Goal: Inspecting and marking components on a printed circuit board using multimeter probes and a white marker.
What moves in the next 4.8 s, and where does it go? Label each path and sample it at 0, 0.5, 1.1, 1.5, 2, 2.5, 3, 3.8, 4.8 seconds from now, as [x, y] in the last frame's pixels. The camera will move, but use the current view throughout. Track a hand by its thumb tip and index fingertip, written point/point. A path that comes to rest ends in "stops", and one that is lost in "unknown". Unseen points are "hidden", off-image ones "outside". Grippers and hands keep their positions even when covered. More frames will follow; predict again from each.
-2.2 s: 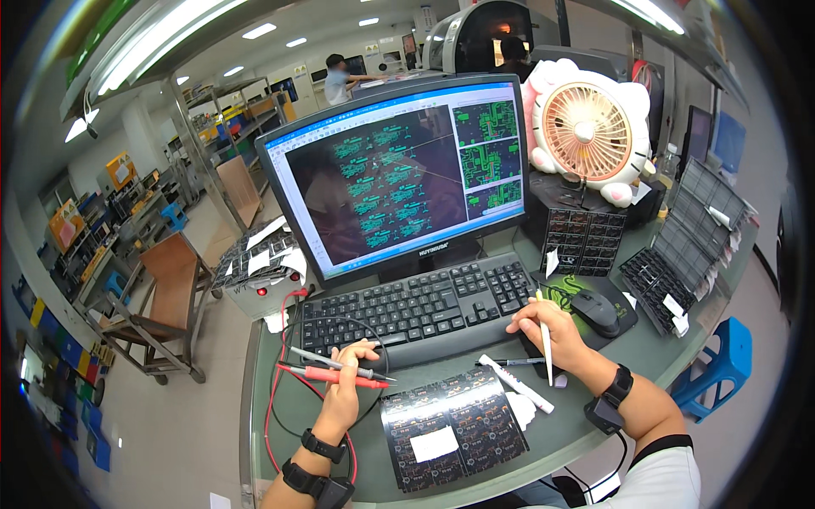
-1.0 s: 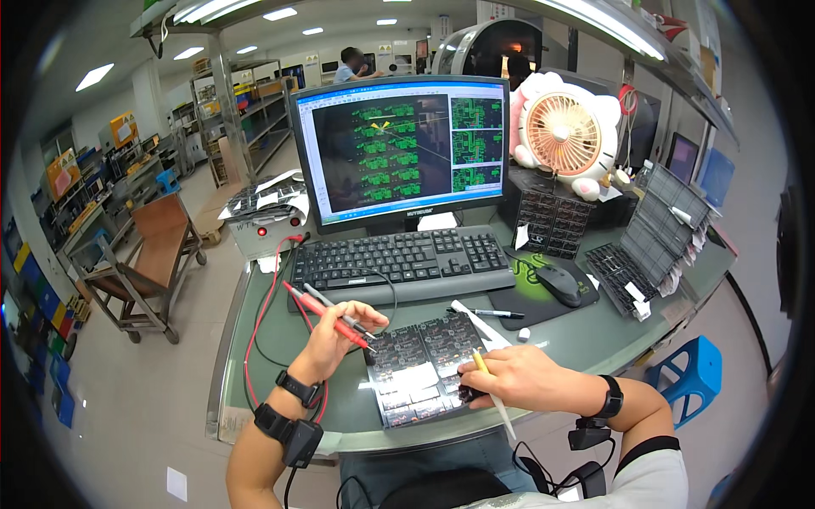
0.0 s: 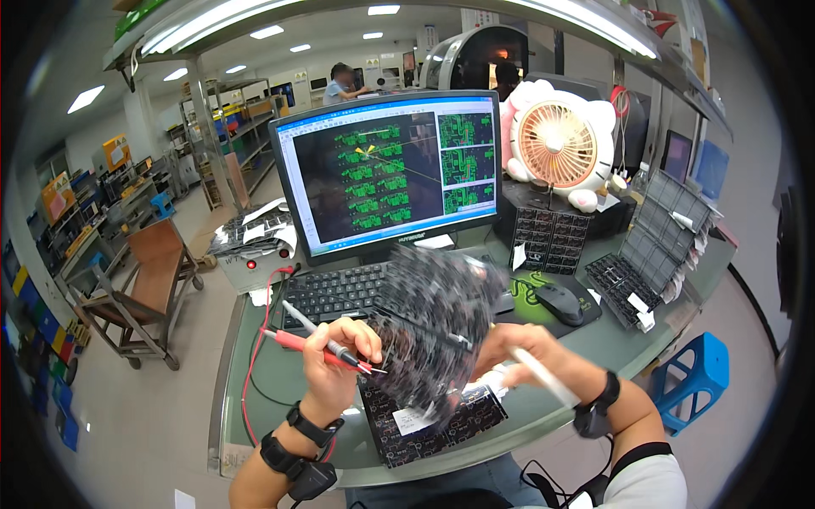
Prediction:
black circuit board panel: [430, 331] [432, 413] [425, 408] [425, 402] [428, 410] [428, 419] [430, 422] [428, 415] [429, 415]
red multimeter probe: [321, 352] [358, 379] [362, 365] [352, 360] [368, 374] [383, 384] [393, 395] [391, 399] [387, 390]
gray multimeter probe: [325, 338] [371, 364] [375, 354] [365, 346] [381, 353] [386, 365] [405, 365] [498, 342] [503, 374]
white craft knife with yellow collar: [541, 374] [496, 358] [499, 367] [503, 367] [492, 369] [487, 380] [487, 378] [516, 338] [501, 380]
left hand: [318, 321]/[361, 354] [392, 372]/[398, 405] [400, 349]/[410, 390] [394, 351]/[409, 385] [415, 367]/[423, 397] [430, 388]/[427, 396] [434, 397]/[429, 396] [428, 405]/[424, 391] [431, 399]/[409, 389]
right hand: [491, 376]/[480, 361] [465, 376]/[469, 360] [464, 383]/[477, 366] [464, 386]/[478, 369] [455, 378]/[470, 365] [453, 388]/[467, 377] [457, 386]/[469, 373] [474, 350]/[489, 344] [469, 395]/[478, 387]

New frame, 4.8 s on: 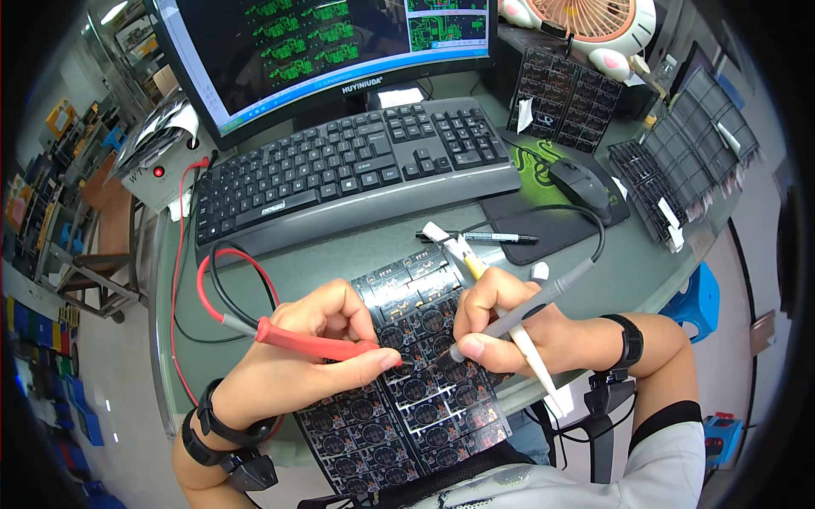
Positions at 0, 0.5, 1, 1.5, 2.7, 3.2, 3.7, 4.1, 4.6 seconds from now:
gray multimeter probe: [516, 314] [513, 319] [515, 322] [515, 324] [516, 323] [521, 329] [518, 323] [519, 323] [437, 262]
white craft knife with yellow collar: [512, 324] [512, 329] [511, 333] [509, 338] [506, 342] [507, 346] [509, 344] [508, 344] [473, 322]
right hand: [459, 352]/[474, 331] [456, 357]/[473, 333] [454, 358]/[474, 335] [450, 360]/[474, 337] [442, 363]/[476, 339] [442, 366]/[477, 342] [443, 360]/[482, 340] [442, 360]/[474, 338] [394, 323]/[412, 293]

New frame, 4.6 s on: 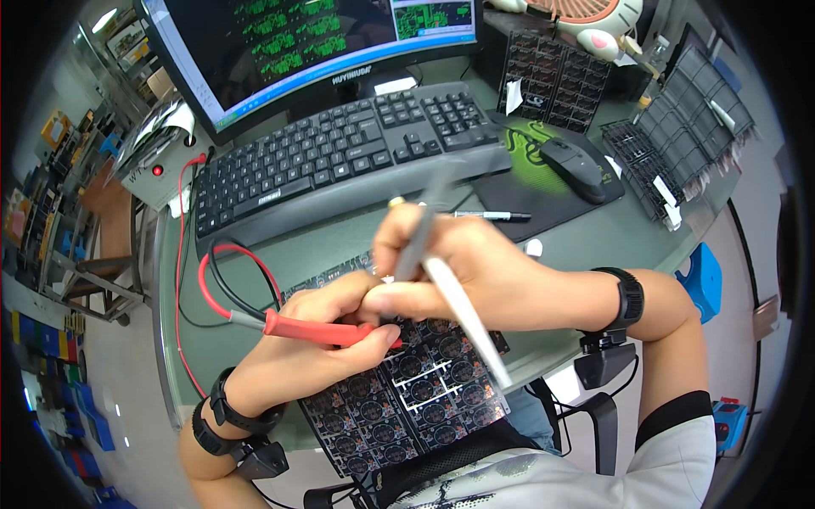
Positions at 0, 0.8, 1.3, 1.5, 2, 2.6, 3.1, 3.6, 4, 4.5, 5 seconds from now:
red multimeter probe: [329, 332] [331, 322] [342, 319] [342, 319] [343, 317] [344, 314] [333, 329] [327, 330] [323, 330] [322, 335] hidden
gray multimeter probe: [418, 242] [323, 260] [336, 261] [336, 261] [338, 257] [324, 267] [504, 263] [513, 295] [508, 293] [514, 297] [510, 302]
white craft knife with yellow collar: [456, 299] [574, 179] [572, 184] [571, 183] [571, 182] [420, 296] [505, 279] [505, 302] [501, 305] [504, 310] [500, 312]
black computer mouse: [574, 168] [559, 169] [560, 167] [558, 165] [558, 164] [568, 171] stops
left hand: [390, 336]/[378, 315] [387, 327]/[377, 314] [394, 321]/[381, 311] [393, 321]/[380, 311] [394, 320]/[381, 313] [396, 327]/[388, 305] [390, 332]/[364, 322] [388, 338]/[357, 321] stops
right hand: [377, 301]/[396, 273] [553, 178]/[557, 146] [557, 184]/[557, 157] [555, 183]/[556, 157] [555, 185]/[556, 160] [350, 327]/[348, 282] [447, 315]/[465, 293] [446, 333]/[470, 314] [440, 330]/[467, 311] [442, 338]/[466, 318] [438, 342]/[461, 320]

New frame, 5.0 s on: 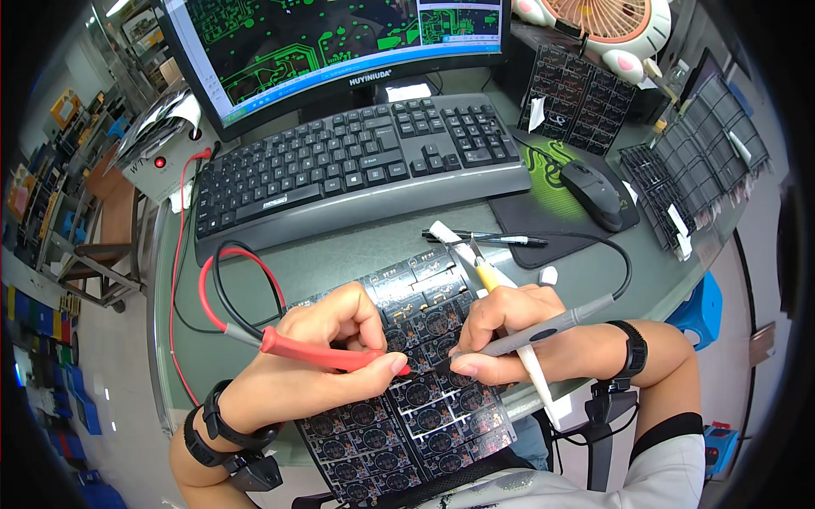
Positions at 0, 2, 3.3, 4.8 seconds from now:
red multimeter probe: hidden [335, 368] [311, 368] [294, 411]
gray multimeter probe: [532, 333] [534, 342] [446, 341] [300, 381]
white craft knife with yellow collar: [521, 344] [518, 353] [471, 358] [522, 407]
right hand: [454, 371]/[479, 348] [447, 375]/[479, 351] [406, 391]/[411, 342] [450, 393]/[468, 382]

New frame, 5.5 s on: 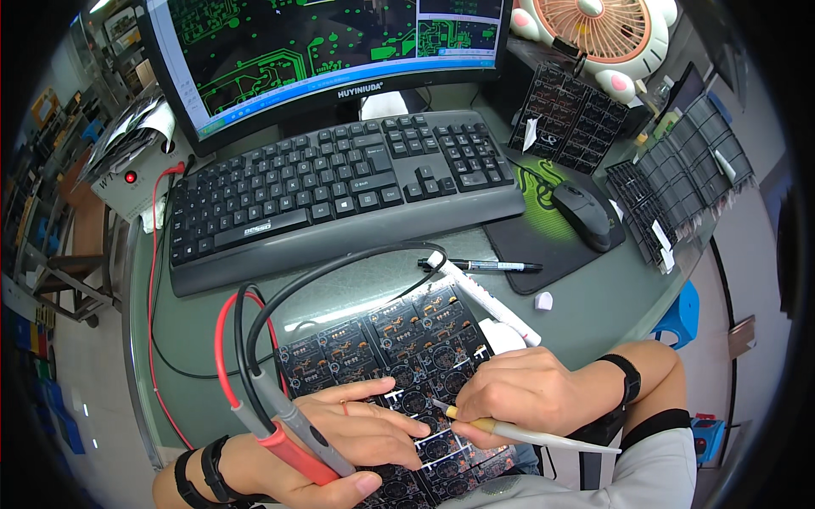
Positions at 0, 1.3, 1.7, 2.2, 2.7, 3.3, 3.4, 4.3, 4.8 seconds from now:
red multimeter probe: [302, 458] [308, 452] [306, 460] [308, 459] [306, 458] [305, 458] [304, 457] [317, 357] [306, 364]
gray multimeter probe: [303, 426] [309, 418] [309, 428] [308, 422] [306, 419] [305, 419] [304, 419] [493, 310] [548, 348]
white craft knife with yellow collar: [528, 434] [527, 419] [542, 400] [540, 402] [539, 403] [539, 404] [538, 403] [558, 353] [557, 361]
left hand: [374, 474]/[419, 467] [372, 469]/[414, 467] [383, 475]/[420, 468] [383, 474]/[419, 469] [379, 477]/[414, 469] [378, 476]/[412, 469] [378, 475]/[412, 469] [390, 390]/[378, 405] [393, 391]/[401, 371]
right hand: [455, 424]/[477, 413] [454, 417]/[464, 397] [466, 412]/[471, 395] [462, 409]/[476, 394] [461, 409]/[474, 394] [462, 411]/[474, 398] [461, 410]/[475, 398] [454, 356]/[477, 335] [491, 399]/[504, 370]

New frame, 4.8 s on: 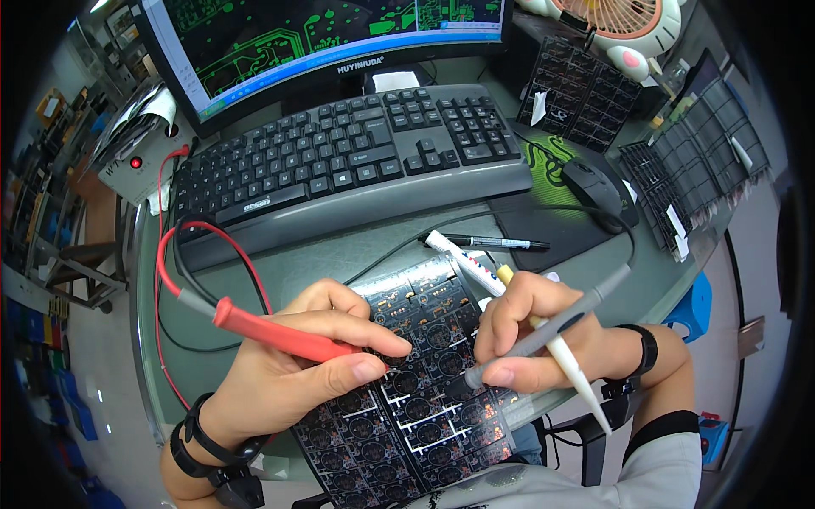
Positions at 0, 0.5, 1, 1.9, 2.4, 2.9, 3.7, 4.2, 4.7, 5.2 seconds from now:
red multimeter probe: [293, 338] [321, 351] [329, 356] [332, 365] [332, 365] [332, 369] [328, 360] [330, 365] stops
gray multimeter probe: [548, 331] [542, 344] stops
white craft knife with yellow collar: [556, 346] [537, 364] [536, 365] [527, 371] stops
left hand: [379, 369]/[391, 348] [394, 377]/[404, 345] [400, 380]/[401, 353] [403, 388]/[404, 365] [404, 389]/[404, 370] [405, 392]/[406, 371] [400, 384]/[399, 354] [403, 389]/[398, 362] [405, 391]/[403, 369] [405, 386]/[401, 359]
right hand: [484, 383]/[501, 352] [466, 382]/[489, 355] [463, 386]/[489, 357] [455, 388]/[489, 361] [455, 385]/[492, 359] stops

